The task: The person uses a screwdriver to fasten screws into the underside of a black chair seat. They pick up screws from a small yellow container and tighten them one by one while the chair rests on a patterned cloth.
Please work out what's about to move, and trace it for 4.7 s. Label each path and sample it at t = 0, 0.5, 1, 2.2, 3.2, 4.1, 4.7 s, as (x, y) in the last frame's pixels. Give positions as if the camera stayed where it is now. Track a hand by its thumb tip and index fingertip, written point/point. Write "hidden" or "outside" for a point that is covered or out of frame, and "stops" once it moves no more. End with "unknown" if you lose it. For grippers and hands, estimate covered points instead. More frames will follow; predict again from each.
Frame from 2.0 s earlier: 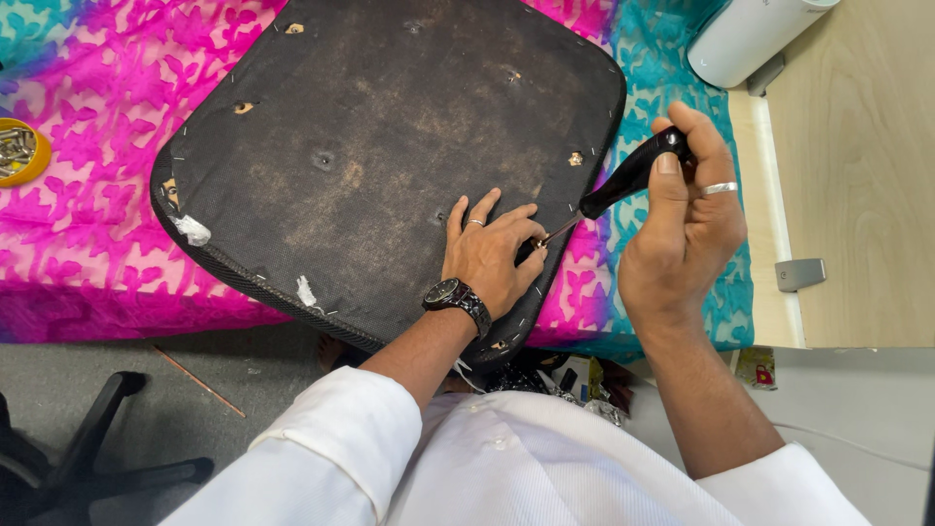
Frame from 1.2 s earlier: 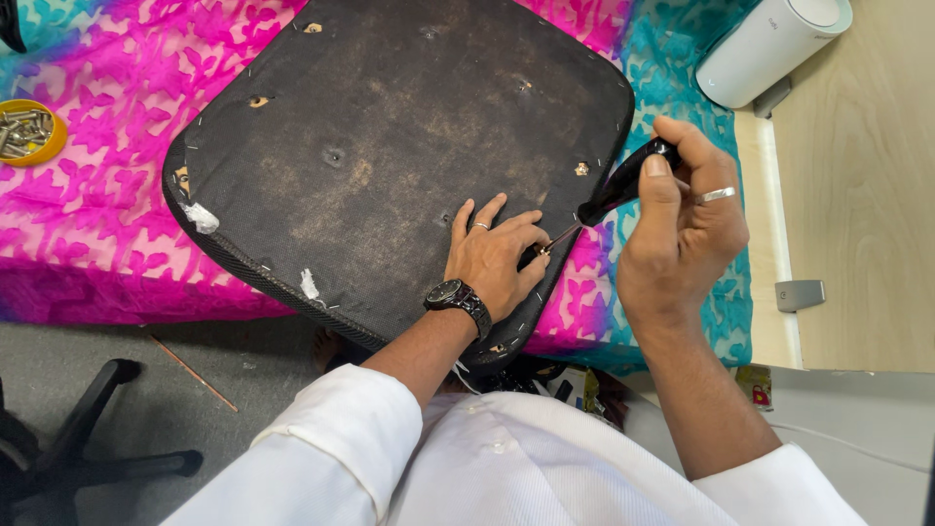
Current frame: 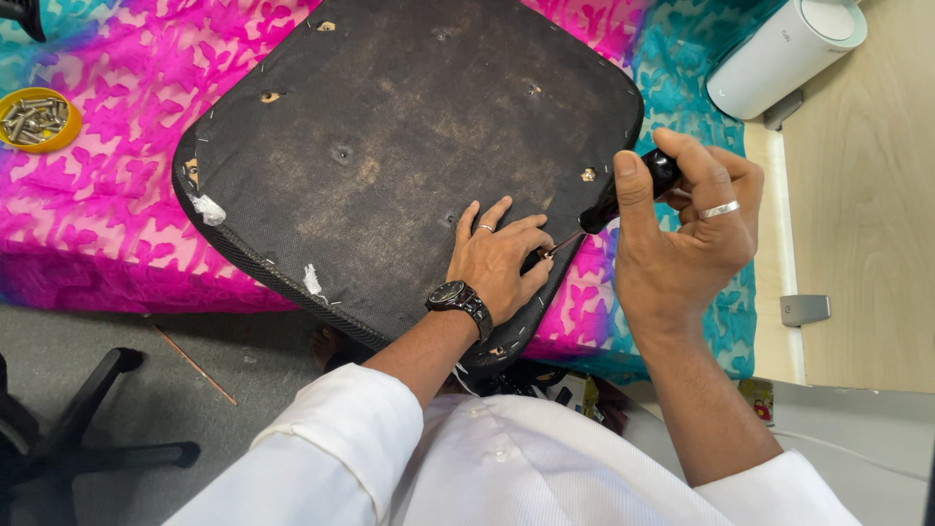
right hand: (633, 163)/(660, 138) (646, 158)/(663, 125) (668, 159)/(674, 126) (633, 158)/(653, 120) (633, 166)/(655, 133) (645, 164)/(663, 131) (654, 169)/(672, 130)

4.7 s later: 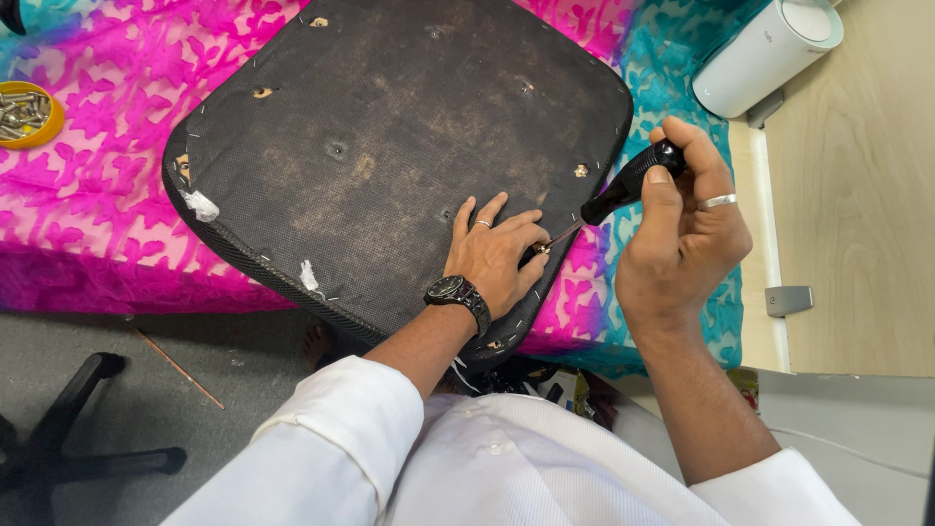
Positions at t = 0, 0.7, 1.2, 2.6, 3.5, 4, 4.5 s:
right hand: (650, 165)/(667, 126) (645, 165)/(664, 129) (626, 153)/(654, 128) (635, 161)/(656, 133) (665, 164)/(683, 121) (646, 156)/(657, 120) (623, 146)/(646, 127)

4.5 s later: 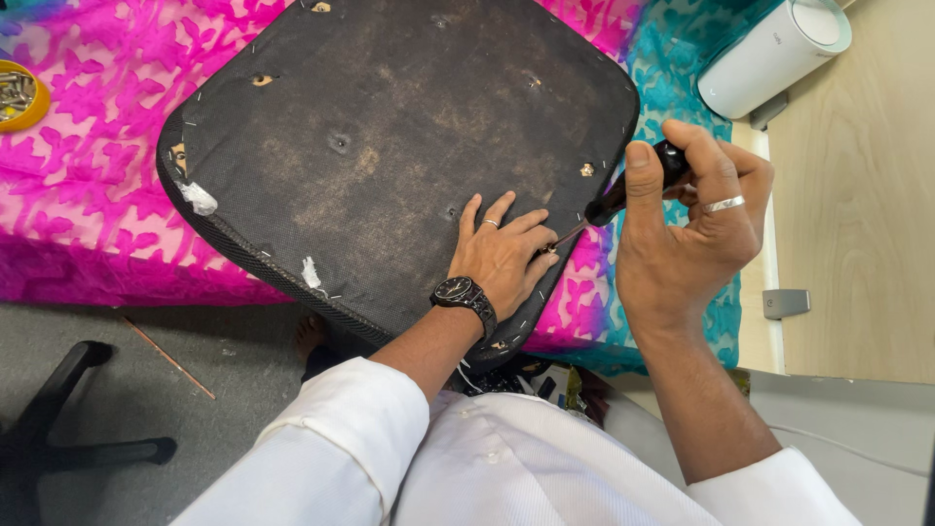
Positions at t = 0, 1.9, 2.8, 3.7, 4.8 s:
black-handled screwdriver: (615, 194) (625, 182) (617, 185) (637, 194) (627, 198)
right hand: (644, 149)/(668, 129) (662, 150)/(688, 115) (638, 149)/(674, 106) (682, 170)/(703, 128) (649, 165)/(686, 131)

